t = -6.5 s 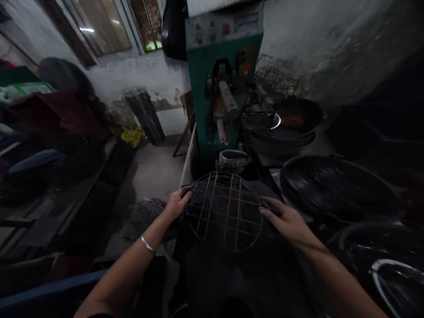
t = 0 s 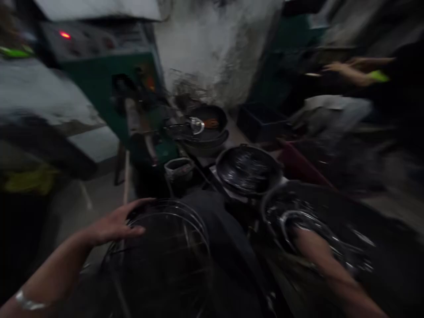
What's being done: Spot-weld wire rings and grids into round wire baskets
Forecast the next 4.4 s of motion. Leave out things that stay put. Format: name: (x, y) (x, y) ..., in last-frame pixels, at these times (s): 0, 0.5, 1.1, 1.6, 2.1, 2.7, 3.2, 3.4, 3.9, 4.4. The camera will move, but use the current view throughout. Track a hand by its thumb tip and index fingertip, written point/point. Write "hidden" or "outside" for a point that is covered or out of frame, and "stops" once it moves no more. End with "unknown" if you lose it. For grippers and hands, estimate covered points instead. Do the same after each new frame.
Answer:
round wire grid basket: (161, 261) (142, 217) (136, 186) (164, 183) (166, 179) (168, 177) (165, 174) (165, 174) (161, 175) (161, 170)
small bent wire pieces: hidden hidden (197, 215) (167, 194) (165, 192) (167, 188) (164, 183) (164, 183) (172, 176) (184, 183)
left hand: (144, 227)/(152, 202) (125, 240)/(113, 196) (124, 217)/(106, 179) (157, 207)/(149, 177) (159, 201)/(151, 174) (164, 197)/(154, 173) (164, 190)/(152, 168) (163, 189)/(151, 167) (159, 183)/(148, 162) (155, 177)/(142, 158)

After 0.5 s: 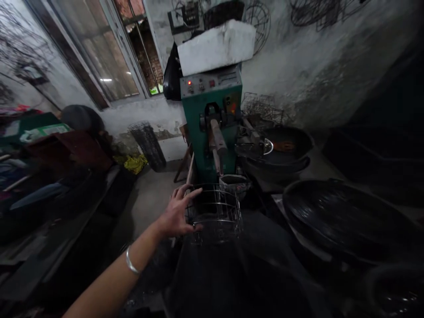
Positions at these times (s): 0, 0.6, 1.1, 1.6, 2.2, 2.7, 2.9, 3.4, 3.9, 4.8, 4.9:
round wire grid basket: (213, 213) (216, 186) (228, 192) (230, 190) (231, 189) (229, 185) (229, 185) (224, 185) (224, 180) (221, 179) (221, 179)
small bent wire pieces: hidden (271, 235) (230, 203) (227, 201) (228, 198) (226, 192) (227, 192) (238, 189) (247, 200) (240, 198) (239, 196)
left hand: (198, 225)/(198, 188) (201, 206)/(200, 175) (217, 211)/(217, 183) (219, 207)/(217, 181) (223, 205)/(219, 181) (224, 199)/(218, 176) (224, 197)/(218, 175) (221, 191)/(215, 170) (217, 185)/(211, 165) (211, 197)/(197, 172) (211, 197)/(198, 172)

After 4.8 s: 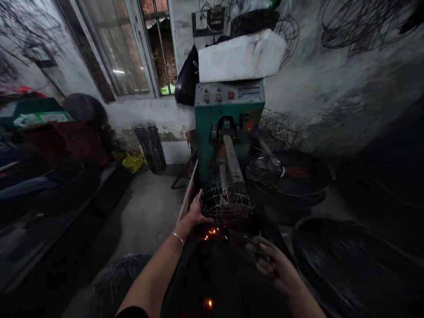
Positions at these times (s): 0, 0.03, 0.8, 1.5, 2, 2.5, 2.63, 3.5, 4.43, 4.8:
round wire grid basket: (227, 204) (226, 204) (235, 220) (239, 218) (235, 209) (232, 203) (232, 204) (225, 205) (239, 218) (239, 212)
small bent wire pieces: (252, 242) (250, 241) (241, 231) (234, 225) (237, 219) (244, 230) (242, 232) (240, 241) hidden hidden
left hand: (212, 223)/(200, 191) (212, 223)/(200, 191) (219, 238)/(216, 206) (223, 234)/(222, 203) (222, 226)/(219, 196) (219, 215)/(215, 189) (218, 213)/(214, 187) (213, 216)/(199, 191) (227, 233)/(222, 208) (228, 228)/(223, 204)
right hand: (263, 246)/(258, 244) (262, 244)/(254, 243) (236, 234)/(227, 226) (239, 229)/(231, 221) (242, 225)/(236, 218) (248, 231)/(241, 231) (246, 234)/(240, 235) (247, 248)/(239, 242) (238, 234)/(231, 228) (236, 227)/(231, 222)

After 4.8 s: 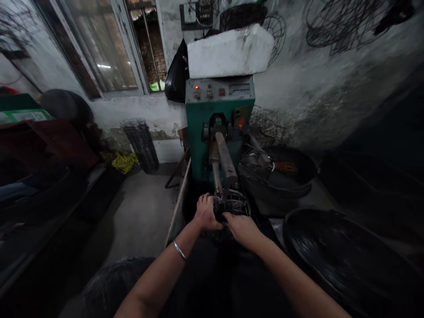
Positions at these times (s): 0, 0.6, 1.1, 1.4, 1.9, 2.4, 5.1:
round wire grid basket: (232, 208) (226, 207) (224, 202) (221, 200) (222, 217) (230, 215) (216, 210)
small bent wire pieces: hidden (239, 219) (238, 226) (239, 232) hidden hidden hidden
left hand: (222, 225)/(217, 201) (222, 212)/(215, 193) (221, 204)/(212, 184) (207, 219)/(198, 186) (211, 233)/(207, 203) (218, 231)/(217, 204) (204, 217)/(197, 194)
right hand: (229, 223)/(224, 218) (243, 223)/(235, 220) (243, 230)/(234, 224) (243, 237)/(242, 235) (217, 236)/(211, 223) (230, 230)/(225, 225) unknown

